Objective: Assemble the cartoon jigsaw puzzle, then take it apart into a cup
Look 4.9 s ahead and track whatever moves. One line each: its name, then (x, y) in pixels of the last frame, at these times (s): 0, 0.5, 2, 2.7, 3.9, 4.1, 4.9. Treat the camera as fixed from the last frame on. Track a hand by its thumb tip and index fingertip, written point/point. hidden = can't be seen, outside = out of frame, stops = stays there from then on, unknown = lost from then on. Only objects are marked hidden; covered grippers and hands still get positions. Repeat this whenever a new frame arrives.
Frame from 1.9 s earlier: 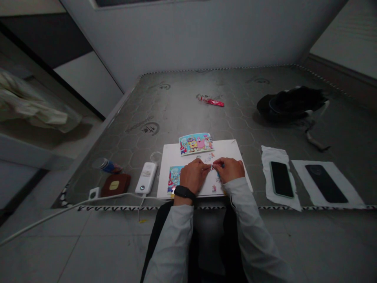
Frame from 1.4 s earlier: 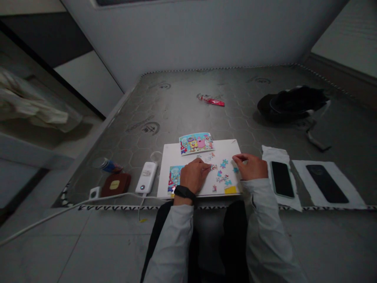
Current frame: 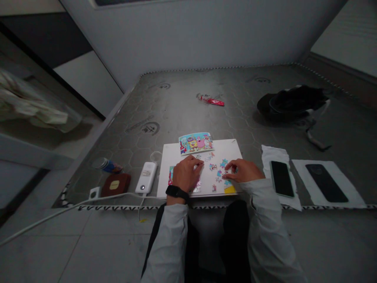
pink and white joined puzzle pieces: (213, 167) (213, 167) hidden (210, 169) (210, 171) (210, 171) (209, 174)
right hand: (225, 176)/(227, 171) (225, 175)/(226, 171) (210, 169)/(209, 170) (212, 168)/(210, 167) (212, 174)/(213, 173) (211, 174)/(213, 173) (212, 178)/(213, 177)

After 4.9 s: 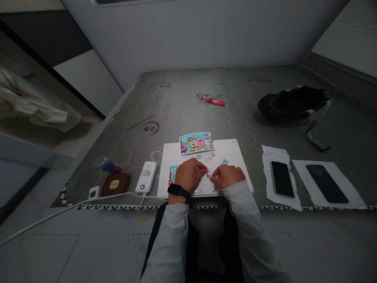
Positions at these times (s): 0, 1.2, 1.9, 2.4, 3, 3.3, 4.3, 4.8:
left hand: (206, 170)/(206, 170) (206, 171)/(204, 171) (206, 171)/(204, 171) (206, 171)/(205, 171) (206, 171)/(205, 172) (206, 171)/(204, 171) (210, 174)/(207, 170) (200, 164)/(198, 164)
right hand: (212, 178)/(214, 177) (211, 173)/(215, 175) (211, 173)/(214, 174) (211, 173)/(214, 174) (211, 173)/(214, 175) (210, 173)/(213, 175) (231, 169)/(235, 171) (230, 176)/(232, 175)

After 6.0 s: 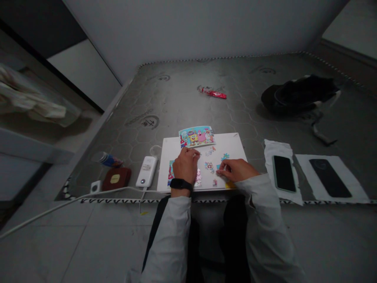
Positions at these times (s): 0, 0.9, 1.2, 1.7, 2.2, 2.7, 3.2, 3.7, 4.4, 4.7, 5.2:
small patterned puzzle piece: (217, 173) (211, 167) (210, 162) (209, 168) hidden hidden hidden hidden hidden hidden hidden
left hand: (198, 155)/(199, 153) (204, 155)/(206, 154) (207, 160)/(207, 160) (205, 168)/(205, 172) (205, 168)/(202, 173) (207, 168)/(202, 171) (202, 165)/(197, 167) (206, 168)/(200, 168) (205, 173)/(203, 168) stops
right hand: (218, 172)/(221, 172) (212, 168)/(213, 168) (213, 163)/(211, 165) (213, 167)/(215, 166) (212, 167)/(214, 168) stops

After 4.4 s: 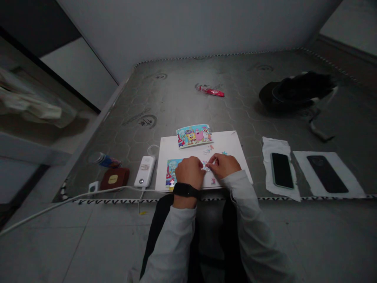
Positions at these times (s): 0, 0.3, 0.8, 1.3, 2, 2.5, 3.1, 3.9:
left hand: (203, 171)/(201, 167) (203, 171)/(203, 167) (202, 171)/(201, 168) (205, 171)/(201, 169) (202, 172)/(202, 167) (203, 174)/(204, 172) (206, 178)/(206, 176) (200, 170)/(199, 170)
right hand: (208, 165)/(210, 165) (209, 165)/(210, 165) (208, 165)/(210, 165) (208, 164)/(211, 165) (209, 164)/(211, 165) (230, 156)/(230, 157) (221, 174)/(220, 169) (219, 174)/(220, 171)

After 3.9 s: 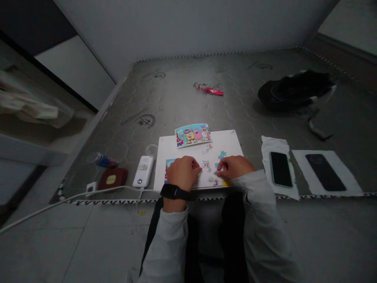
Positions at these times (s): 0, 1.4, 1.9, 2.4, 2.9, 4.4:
right hand: (218, 173)/(219, 171) (209, 167)/(208, 165) (209, 167)/(209, 166) (212, 163)/(212, 162) (206, 165)/(207, 164) (207, 164)/(209, 165)

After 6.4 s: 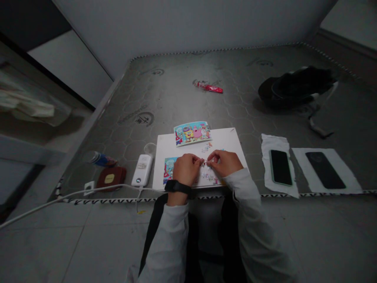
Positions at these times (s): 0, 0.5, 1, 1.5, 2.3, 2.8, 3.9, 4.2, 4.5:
left hand: (201, 160)/(200, 163) (202, 160)/(200, 165) (202, 160)/(199, 164) (200, 160)/(198, 163) (203, 176)/(203, 172) (204, 161)/(208, 159) (204, 165)/(201, 167) (203, 166)/(201, 166) (199, 164)/(197, 163)
right hand: (208, 162)/(208, 161) (209, 164)/(209, 162) (209, 164)/(209, 163) (212, 161)/(211, 161) (216, 163)/(214, 163) (213, 163)/(213, 162) (212, 166)/(210, 164) stops

